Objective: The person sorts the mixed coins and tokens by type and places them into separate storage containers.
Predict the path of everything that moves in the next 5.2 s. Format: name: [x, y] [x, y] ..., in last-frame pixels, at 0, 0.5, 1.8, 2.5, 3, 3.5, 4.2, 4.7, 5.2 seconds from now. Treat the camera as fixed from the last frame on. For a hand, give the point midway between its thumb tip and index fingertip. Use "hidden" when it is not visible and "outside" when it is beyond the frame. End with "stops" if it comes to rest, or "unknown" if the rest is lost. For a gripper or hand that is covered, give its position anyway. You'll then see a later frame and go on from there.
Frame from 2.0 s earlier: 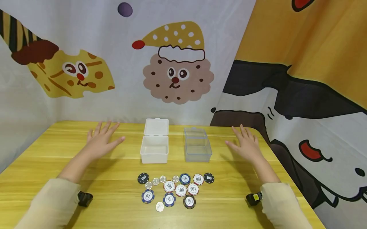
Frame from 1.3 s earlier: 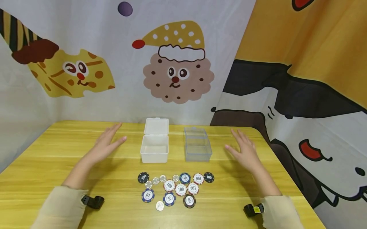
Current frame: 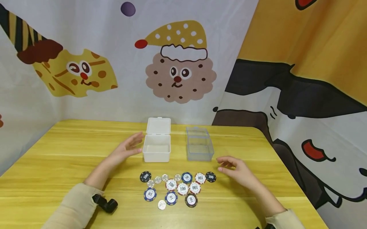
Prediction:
black 100 poker chip: [211, 177] [211, 177] [211, 177] [211, 175] [200, 164] [188, 154] [170, 142] [164, 140] [162, 142]
right hand: [219, 165] [215, 174] [211, 180] [211, 177] [200, 167] [188, 157] [170, 143] [163, 141] [162, 142]

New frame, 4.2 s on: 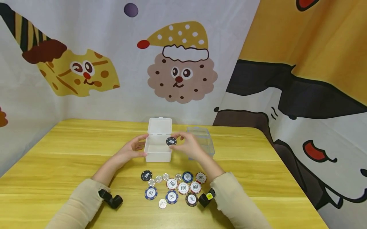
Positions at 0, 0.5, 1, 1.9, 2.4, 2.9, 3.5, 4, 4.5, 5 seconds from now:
black 100 poker chip: [171, 141] [165, 139] [163, 141] [165, 149] stops
right hand: [171, 142] [164, 140] [163, 141] [168, 144] [177, 153] [187, 160] [200, 171] [204, 177] [201, 179] [201, 180]

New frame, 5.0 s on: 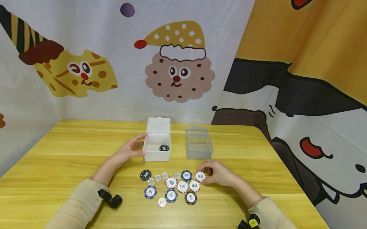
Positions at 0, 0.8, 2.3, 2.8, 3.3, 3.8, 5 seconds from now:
white and red 100 poker chip: [200, 176] [194, 168] [169, 144] [165, 139] [163, 139] [163, 147] [165, 147]
right hand: [200, 178] [194, 171] [169, 146] [164, 140] [162, 140] [163, 140] [171, 156]

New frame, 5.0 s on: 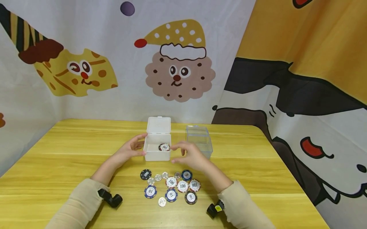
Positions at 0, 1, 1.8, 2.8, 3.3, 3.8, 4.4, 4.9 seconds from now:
blue-green 50 poker chip: [187, 175] [187, 175] [186, 175] [187, 174] [187, 171] [182, 167] [174, 155] [167, 144]
right hand: [172, 155] [186, 173] [186, 175] [185, 176] [186, 174] [181, 168] [173, 156] [166, 144]

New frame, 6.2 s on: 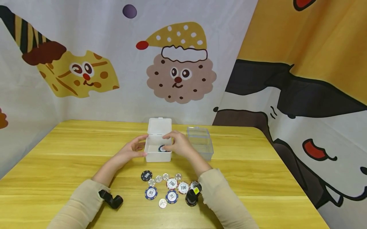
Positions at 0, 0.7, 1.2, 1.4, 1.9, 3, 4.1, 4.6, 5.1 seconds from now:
white and red 100 poker chip: [194, 185] [194, 185] [194, 185] [194, 185] [194, 185] [195, 187] [196, 183] [193, 174] [187, 164]
right hand: [163, 143] [166, 151] [173, 163] [175, 168] [185, 177] [196, 190] [196, 186] [193, 178] [187, 166]

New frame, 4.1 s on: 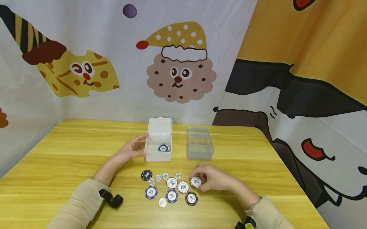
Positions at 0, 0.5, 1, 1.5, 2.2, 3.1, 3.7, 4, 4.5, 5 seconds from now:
white and red 100 poker chip: [196, 182] [193, 173] [187, 163] [179, 152] [167, 144] [164, 142] [163, 148] stops
right hand: [196, 186] [193, 177] [186, 166] [177, 154] [165, 145] [162, 144] [162, 142] [164, 143] [170, 151] [174, 164]

